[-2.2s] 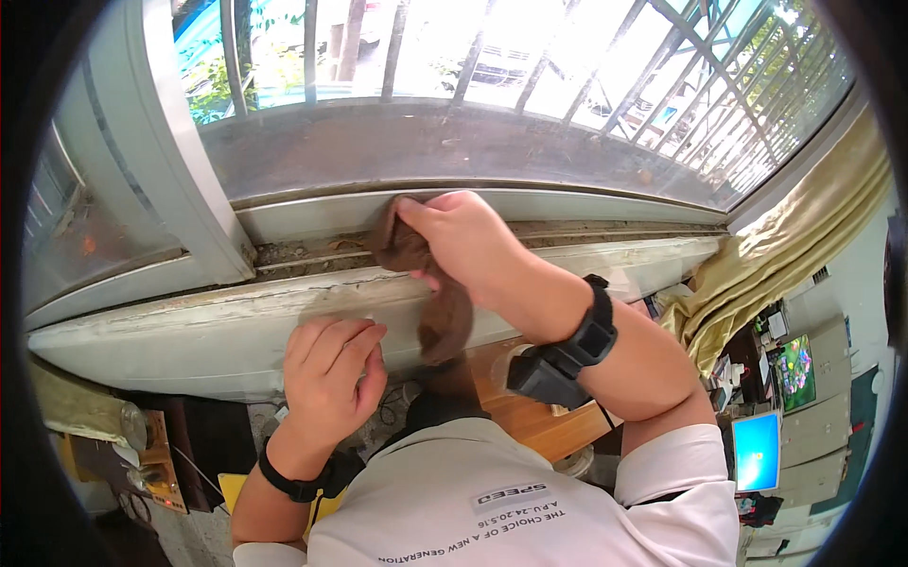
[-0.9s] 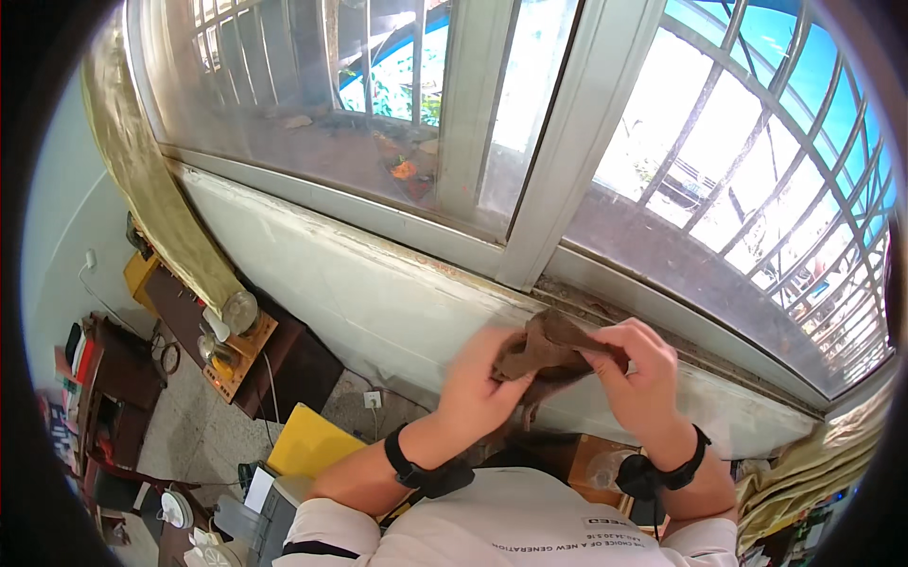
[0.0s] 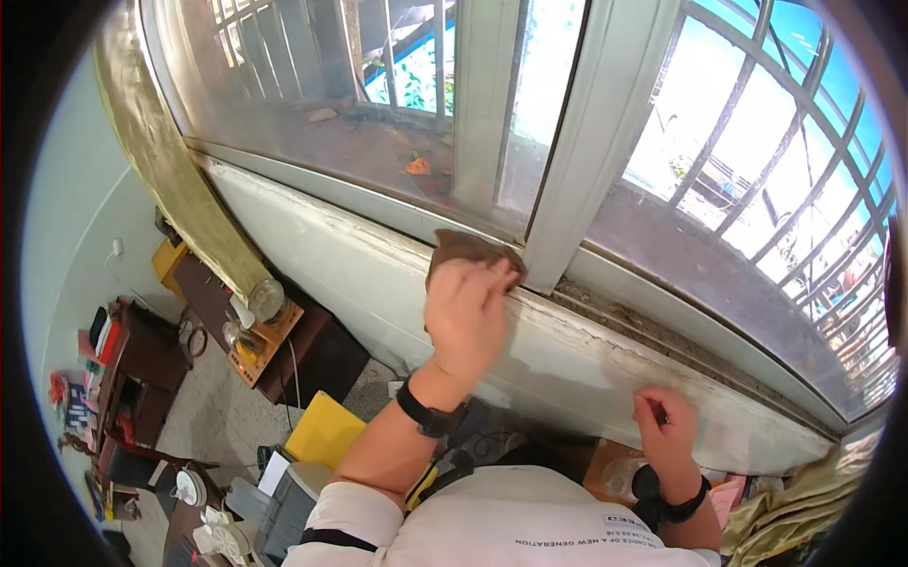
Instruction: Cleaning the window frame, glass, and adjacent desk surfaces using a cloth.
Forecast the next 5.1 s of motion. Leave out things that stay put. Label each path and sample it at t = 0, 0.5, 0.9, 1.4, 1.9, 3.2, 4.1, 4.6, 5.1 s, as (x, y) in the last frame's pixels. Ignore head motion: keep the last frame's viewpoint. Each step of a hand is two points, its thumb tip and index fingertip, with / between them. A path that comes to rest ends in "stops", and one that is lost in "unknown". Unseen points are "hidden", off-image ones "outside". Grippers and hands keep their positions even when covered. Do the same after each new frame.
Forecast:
brown cleaning cloth: (468, 255) (415, 222) (416, 259) (374, 230) (335, 218) (290, 218) (297, 200) (469, 186) (383, 171)
left hand: (500, 270)/(495, 264) (421, 235)/(426, 235) (477, 274)/(491, 267) (365, 224)/(376, 222) (343, 209)/(333, 202) (281, 179)/(277, 174) (295, 157)/(293, 156) (493, 224)/(502, 196) (487, 202)/(473, 139)
right hand: (635, 401)/(637, 399) (606, 418)/(607, 414) (610, 413)/(611, 409) (631, 418)/(633, 415) (623, 417)/(625, 414) (603, 402)/(603, 401) stops

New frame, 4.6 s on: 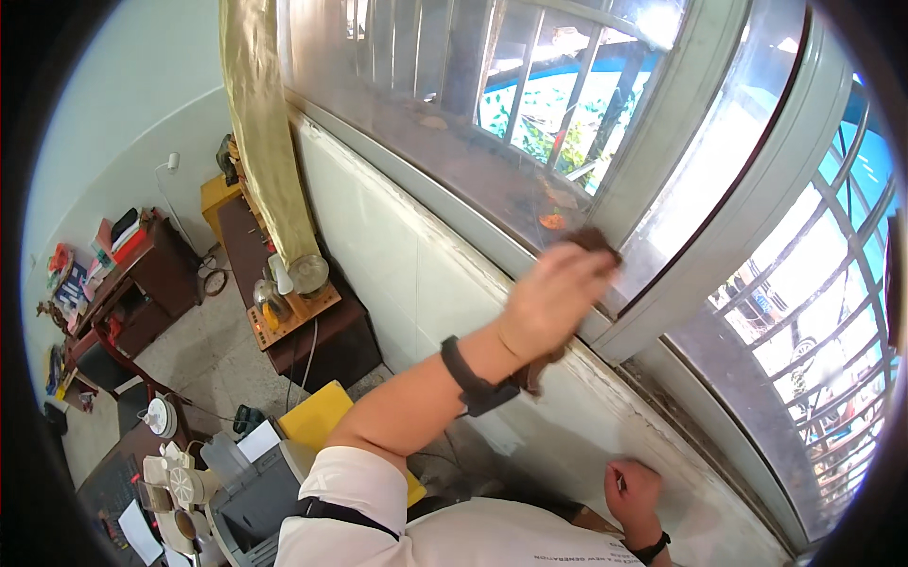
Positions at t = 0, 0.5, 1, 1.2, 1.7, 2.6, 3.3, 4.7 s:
brown cleaning cloth: (582, 252) (517, 212) (426, 130) (558, 190) (427, 84) (646, 183) (466, 9) outside
left hand: (590, 293)/(609, 272) (597, 274)/(605, 216) (489, 129)/(476, 89) (649, 257)/(668, 190) (487, 68)/(471, 28) (687, 250)/(709, 178) (522, 3)/outside outside

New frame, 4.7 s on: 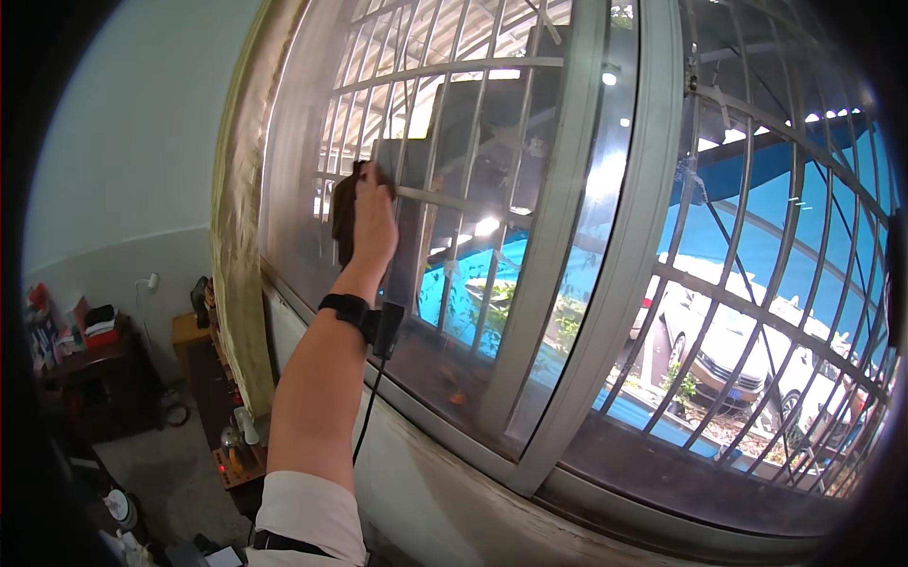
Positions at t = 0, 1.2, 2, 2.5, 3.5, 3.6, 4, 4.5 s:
brown cleaning cloth: (348, 207) (345, 280) (339, 323) (376, 376) (572, 566) (571, 564) outside outside
left hand: (382, 190)/(373, 166) (373, 257)/(357, 237) (362, 286)/(346, 273) (400, 323)/(399, 295) outside/(545, 551) outside (485, 546)/(495, 538) outside
right hand: outside outside outside outside (616, 560)/(619, 530) (607, 565)/(611, 537) outside outside

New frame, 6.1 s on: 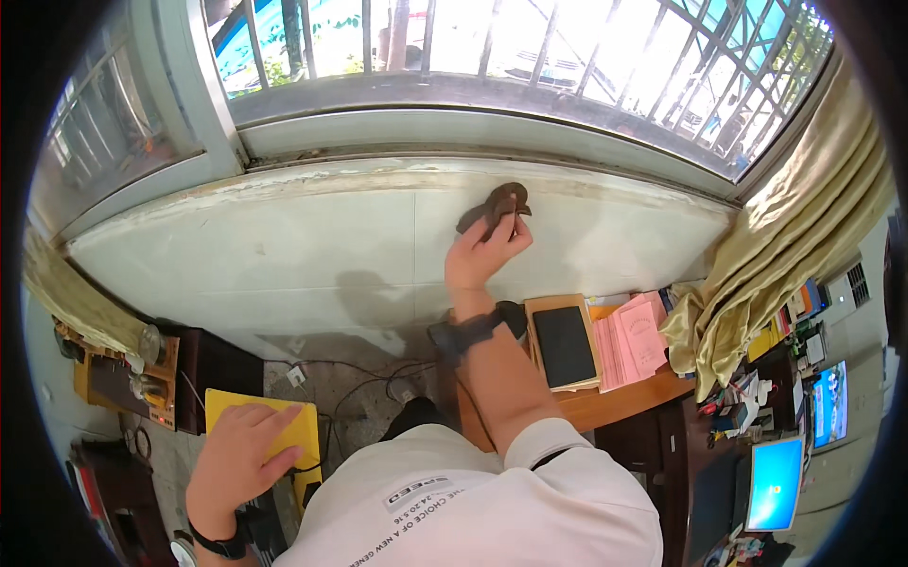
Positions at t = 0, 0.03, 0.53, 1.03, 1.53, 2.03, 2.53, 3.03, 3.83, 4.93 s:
brown cleaning cloth: (498, 208) (496, 208) (388, 212) (277, 224) (217, 244) (233, 273) (278, 251) (395, 297) (490, 415) (499, 413)
left hand: (299, 459)/(294, 415) (299, 461)/(293, 417) (283, 484)/(272, 439) (258, 507)/(238, 461) outside/(229, 555) outside outside outside (357, 556)/(351, 516) (360, 554)/(353, 514)
right hand: (484, 220)/(513, 197) (480, 220)/(510, 198) (372, 230)/(391, 201) (271, 247)/(272, 215) (216, 264)/(208, 235) (241, 288)/(225, 263) (292, 262)/(277, 238) (404, 314)/(396, 294) (498, 428)/(489, 408) (503, 430)/(497, 408)

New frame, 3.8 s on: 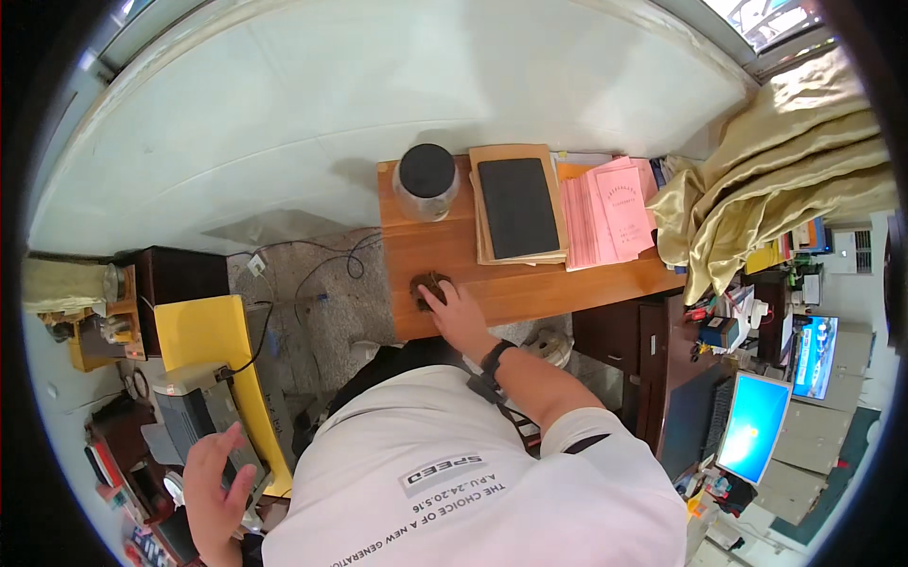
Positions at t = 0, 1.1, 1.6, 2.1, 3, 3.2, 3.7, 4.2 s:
brown cleaning cloth: (428, 289) (444, 287) (448, 273) (389, 292) (395, 172) (387, 185) (409, 293) (283, 371)
left hand: (249, 477)/(233, 431) (245, 476)/(231, 430) (233, 496)/(216, 458) (242, 497)/(224, 460) (263, 508)/(240, 474) (267, 519)/(242, 490) (295, 493)/(276, 474) (303, 518)/(294, 507)
right hand: (439, 306)/(427, 282) (449, 307)/(441, 281) (448, 291)/(445, 270) (405, 303)/(385, 279) (400, 187)/(403, 166) (391, 191)/(397, 181) (427, 302)/(405, 280) (298, 368)/(271, 366)

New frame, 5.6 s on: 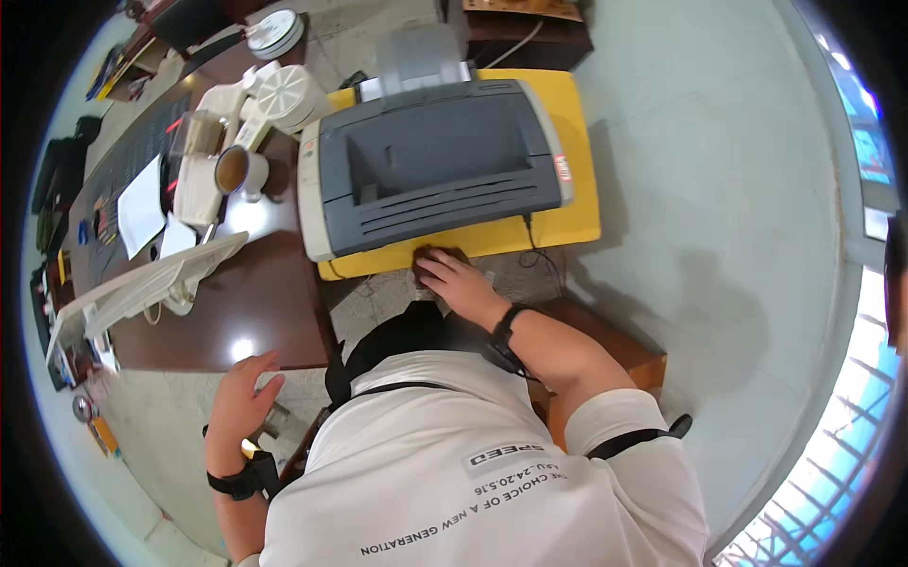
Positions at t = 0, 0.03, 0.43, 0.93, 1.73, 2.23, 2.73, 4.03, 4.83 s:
brown cleaning cloth: (434, 262) (447, 263) (571, 227) (531, 179) (547, 175) (502, 108) (531, 202) (560, 255) (523, 269)
left hand: (278, 382)/(274, 355) (278, 380)/(273, 353) (299, 349)/(297, 319) (348, 405)/(334, 387) (385, 428)/(368, 412) (401, 444)/(384, 432) (405, 419)/(389, 404) (331, 409)/(319, 392) (393, 372)/(395, 360)
right hand: (438, 280)/(423, 270) (447, 284)/(433, 275) (576, 246)/(577, 218) (543, 188)/(524, 174) (567, 189)/(544, 171) (514, 138)/(492, 112) (544, 225)/(522, 207) (573, 261)/(564, 243) (528, 269)/(523, 249)

